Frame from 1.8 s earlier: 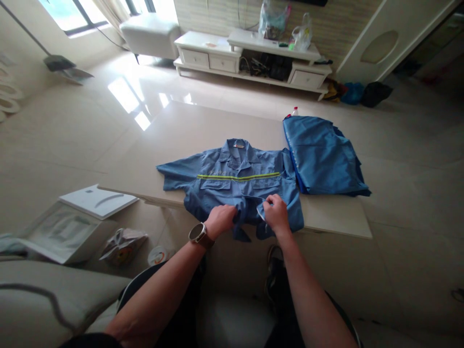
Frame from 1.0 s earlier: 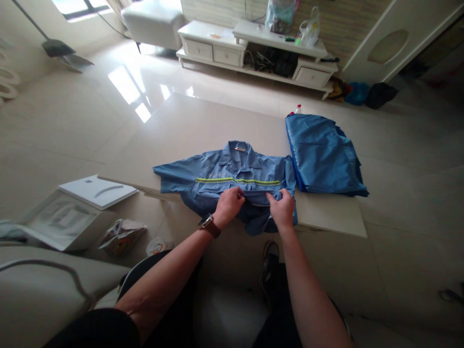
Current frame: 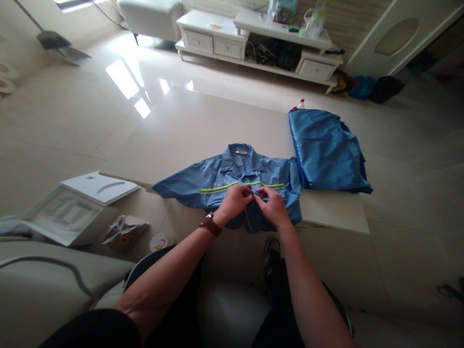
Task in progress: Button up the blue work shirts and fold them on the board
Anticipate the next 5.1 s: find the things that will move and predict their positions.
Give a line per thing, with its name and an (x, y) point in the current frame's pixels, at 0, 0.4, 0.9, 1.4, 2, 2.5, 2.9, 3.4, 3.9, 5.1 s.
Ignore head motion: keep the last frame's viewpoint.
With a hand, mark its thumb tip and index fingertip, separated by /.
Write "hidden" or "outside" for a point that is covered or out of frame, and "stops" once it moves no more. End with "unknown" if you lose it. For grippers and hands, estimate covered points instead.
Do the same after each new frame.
blue work shirt with yellow stripe: (242, 185) (243, 185) (243, 186) (245, 187) (252, 196) (252, 198) stops
left hand: (250, 197)/(253, 196) (248, 198)/(253, 196) (248, 199)/(253, 201) (246, 199)/(248, 201) (246, 199)/(246, 196) (243, 196)/(245, 186) (248, 201)/(247, 192) (249, 201)/(250, 194) stops
right hand: (255, 195)/(256, 195) (258, 196)/(256, 199) (258, 196)/(255, 198) (269, 198)/(266, 198) (270, 196)/(270, 193) (268, 188)/(278, 191) (251, 200)/(252, 195) (258, 202)/(257, 200) (258, 201)/(254, 199) (254, 198)/(253, 199)

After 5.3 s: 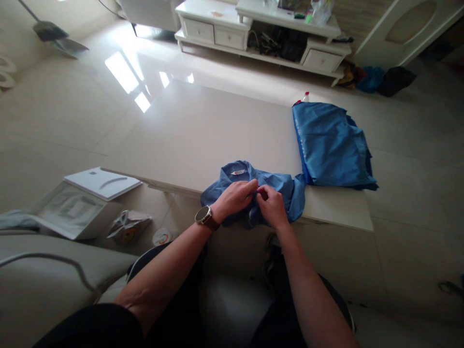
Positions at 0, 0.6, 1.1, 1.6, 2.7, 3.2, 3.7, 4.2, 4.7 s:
left hand: (249, 196)/(255, 194) (249, 195)/(254, 191) (250, 195)/(255, 191) (251, 196)/(257, 192) (249, 198)/(256, 189) (249, 196)/(253, 186) (249, 196)/(255, 189) (246, 197)/(254, 189) (219, 194)/(216, 180)
right hand: (257, 194)/(256, 195) (253, 193)/(256, 195) (256, 190)/(259, 193) (258, 191)/(262, 191) (258, 199)/(260, 188) (257, 196)/(258, 192) (261, 196)/(256, 195) (268, 187)/(268, 189) (266, 189)/(266, 183)

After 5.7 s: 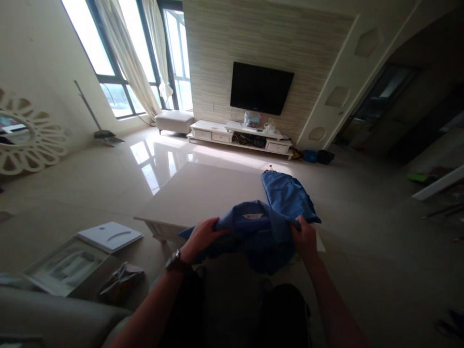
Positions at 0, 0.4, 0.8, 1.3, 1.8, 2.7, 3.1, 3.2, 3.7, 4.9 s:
blue work shirt with yellow stripe: (252, 238) (247, 277) (233, 227) (230, 210) (229, 199) (232, 200) stops
left hand: (228, 228)/(221, 229) (192, 250)/(199, 233) (208, 172)/(211, 171) (215, 221)/(211, 214) (215, 205)/(211, 200) (221, 211)/(217, 210) (226, 213)/(228, 212) (227, 216)/(230, 214) (230, 217)/(232, 215) (237, 224)/(241, 222)
right hand: (291, 221)/(297, 229) (297, 260)/(306, 269) (268, 174)/(276, 177) (249, 231)/(251, 223) (247, 213)/(250, 209) (247, 224)/(246, 224) (245, 217)/(247, 220) (245, 217)/(246, 221) (244, 218)/(245, 219) (243, 220)/(241, 221)

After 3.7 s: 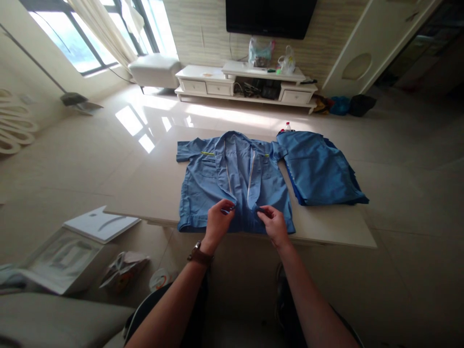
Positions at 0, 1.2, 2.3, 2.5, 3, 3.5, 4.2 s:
left hand: (233, 210)/(236, 207) (244, 219)/(250, 216) (245, 222)/(248, 210) (251, 222)/(249, 210) (252, 216)/(246, 208) (251, 215)/(248, 212) (251, 217)/(246, 224)
right hand: (256, 212)/(256, 211) (254, 215)/(251, 215) (252, 218)/(251, 218) (252, 219)/(251, 220) stops

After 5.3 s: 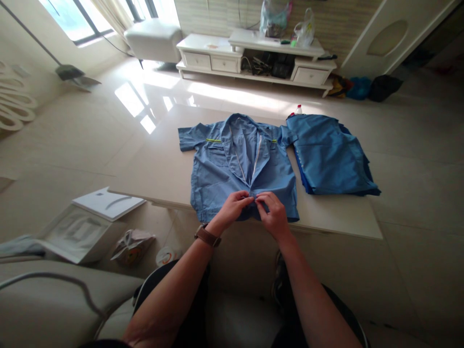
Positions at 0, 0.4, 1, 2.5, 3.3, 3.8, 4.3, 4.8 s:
left hand: (258, 198)/(250, 202) (259, 200)/(253, 201) (259, 200)/(254, 203) (253, 214)/(253, 200) (242, 212)/(248, 213) (233, 233)/(237, 232) (239, 204)/(242, 201) (245, 203)/(247, 202)
right hand: (258, 201)/(254, 202) (255, 202)/(257, 199) (256, 205)/(258, 202) (259, 206)/(261, 207) (259, 219)/(259, 208) (257, 208)/(261, 204) (253, 208)/(251, 205) (256, 204)/(253, 203)

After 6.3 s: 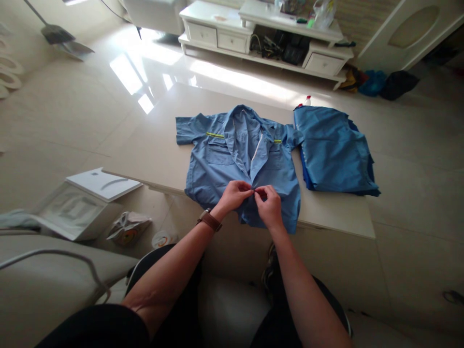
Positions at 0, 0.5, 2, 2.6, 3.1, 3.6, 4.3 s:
left hand: (254, 192)/(252, 192) (254, 193)/(252, 189) (252, 200)/(256, 195) (238, 196)/(241, 193) (249, 190)/(245, 188) (246, 188)/(248, 190) (248, 194)/(252, 195)

